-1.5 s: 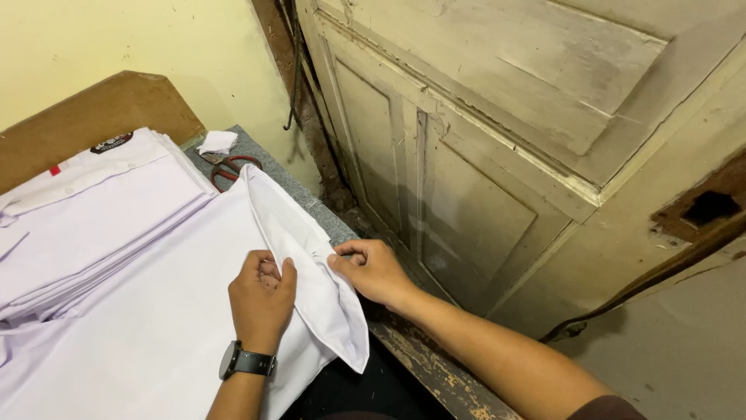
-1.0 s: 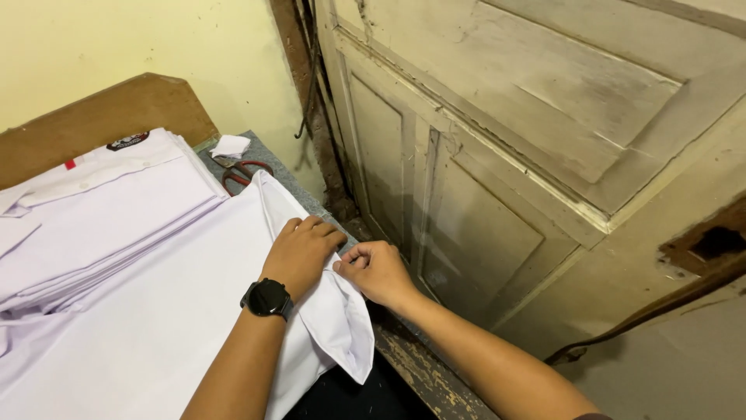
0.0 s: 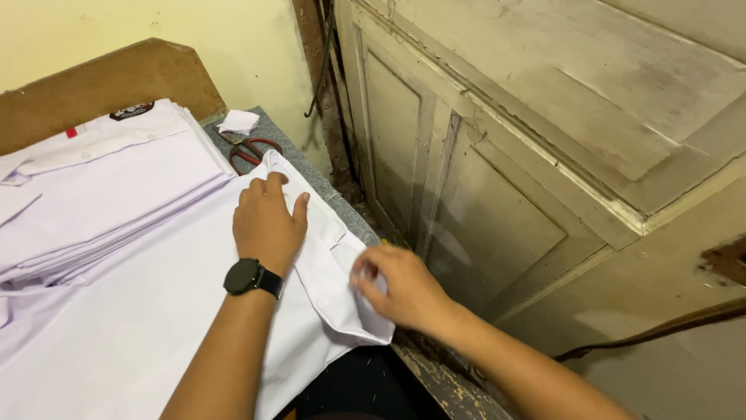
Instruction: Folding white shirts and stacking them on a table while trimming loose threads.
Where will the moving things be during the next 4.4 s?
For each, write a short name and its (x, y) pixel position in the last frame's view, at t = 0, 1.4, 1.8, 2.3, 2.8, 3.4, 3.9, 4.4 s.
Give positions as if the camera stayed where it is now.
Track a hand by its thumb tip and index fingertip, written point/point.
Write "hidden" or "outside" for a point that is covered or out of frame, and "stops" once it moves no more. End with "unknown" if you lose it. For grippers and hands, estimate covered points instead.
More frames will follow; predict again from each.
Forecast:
white shirt: (122, 327) (125, 342) (130, 347) (144, 346) (139, 353) (146, 353) stops
left hand: (304, 195)/(283, 185) (317, 208)/(284, 166) (344, 225)/(312, 172) (343, 250)/(328, 208) (340, 257)/(303, 220) (344, 288)/(343, 249) (351, 297)/(343, 249) (350, 297)/(343, 250)
right hand: (359, 284)/(354, 273) (415, 317)/(426, 327) (395, 296)/(396, 280) (402, 304)/(425, 320) (353, 245)/(367, 217) (377, 279)/(377, 269) (364, 297)/(362, 279) (364, 295)/(363, 282)

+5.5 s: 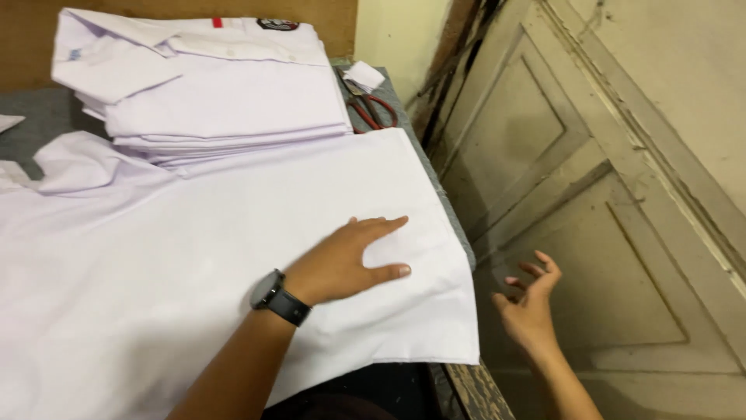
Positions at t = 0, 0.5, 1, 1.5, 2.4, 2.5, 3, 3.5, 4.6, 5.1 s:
white shirt: (210, 274) (210, 274) (210, 274) (210, 274) (210, 274) (210, 274) (210, 274) (210, 274) (193, 255) (213, 245)
left hand: (408, 272)/(405, 219) (285, 192)/(276, 150) (287, 203)/(270, 142) (287, 200)/(272, 143) (363, 208)/(343, 146) (362, 208)/(344, 148) (364, 208)/(346, 148) (273, 262)/(270, 192) (54, 170)/(63, 163) (80, 192)/(57, 172)
right hand: (499, 292)/(534, 257) (300, 169)/(298, 158) (286, 152)/(286, 151) (419, 98)/(416, 129) (382, 153)/(380, 159) (441, 130)/(440, 148) (415, 207)/(429, 198) (352, 205)/(354, 172) (105, 217)/(100, 189) (380, 115)/(389, 107)

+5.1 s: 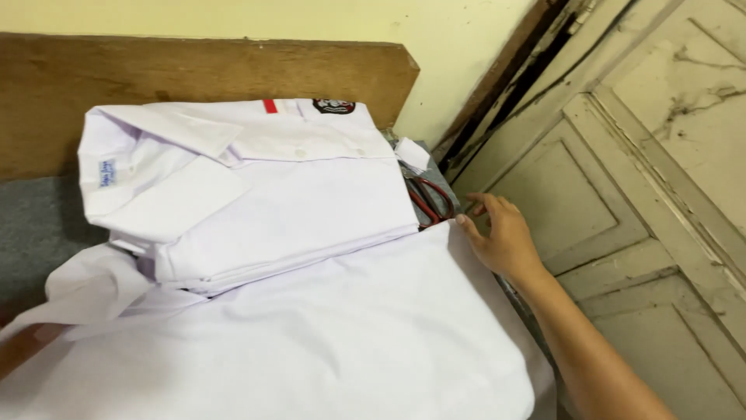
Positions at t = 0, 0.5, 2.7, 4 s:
white shirt: (256, 373) (266, 385) (268, 396) (268, 396)
left hand: (74, 326)/(35, 298) (39, 315)/(7, 356) unknown
right hand: (456, 218)/(461, 207) (456, 220)/(462, 230) (558, 330)/(562, 337) outside/(168, 382)

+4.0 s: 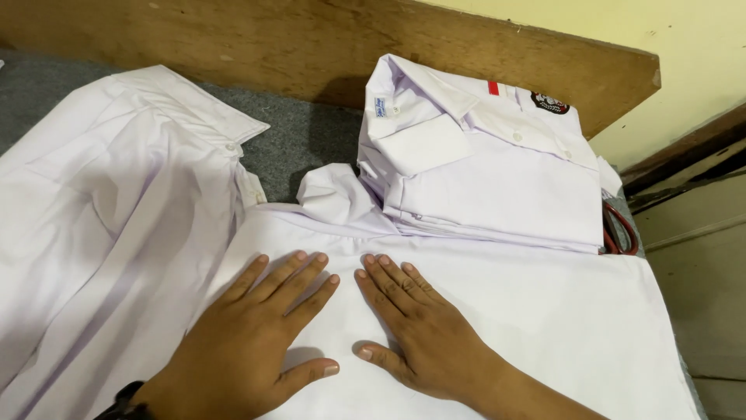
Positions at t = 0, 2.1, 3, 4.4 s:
white shirt: (390, 338) (390, 338) (398, 343) (395, 386)
left hand: (333, 368)/(334, 279) (242, 318)/(245, 282) (229, 280)/(235, 239) (244, 269)/(251, 246)
right hand: (358, 350)/(360, 274) (624, 360)/(645, 306) (630, 291)/(626, 274) (671, 372)/(664, 354)

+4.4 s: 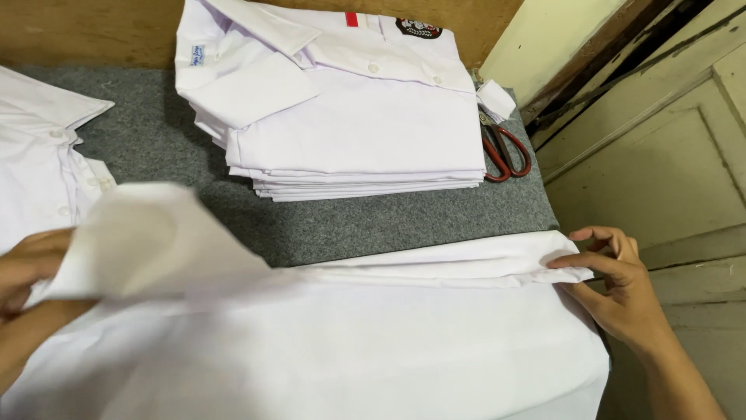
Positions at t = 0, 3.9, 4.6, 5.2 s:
white shirt: (297, 350) (298, 307) (309, 314) (308, 304)
right hand: (562, 278)/(553, 262) (551, 213)/(556, 226) (531, 222)/(555, 182) (484, 232)/(513, 192)

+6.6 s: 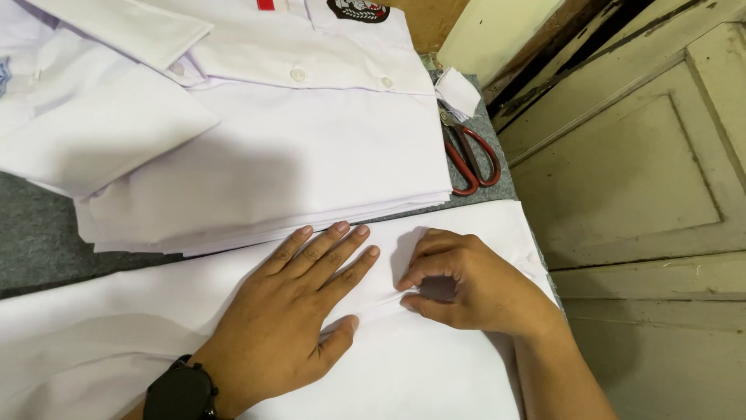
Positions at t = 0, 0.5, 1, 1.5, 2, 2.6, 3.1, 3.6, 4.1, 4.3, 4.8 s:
left hand: (355, 318)/(377, 251) (356, 322)/(378, 253) (293, 325)/(355, 278) (285, 324)/(327, 283) (217, 373)/(299, 325) outside/(81, 332) (97, 406)/(96, 345) (243, 398)/(254, 324) (240, 396)/(245, 329) (238, 385)/(252, 323) (239, 386)/(255, 304)
right hand: (401, 303)/(398, 295) (410, 278)/(417, 285) (556, 283)/(585, 238) (460, 284)/(437, 249) (529, 279)/(497, 243) (448, 305)/(443, 239) (438, 290)/(432, 240) (258, 366)/(242, 362) (226, 364)/(226, 362) (220, 360)/(232, 356) (251, 323)/(268, 335)

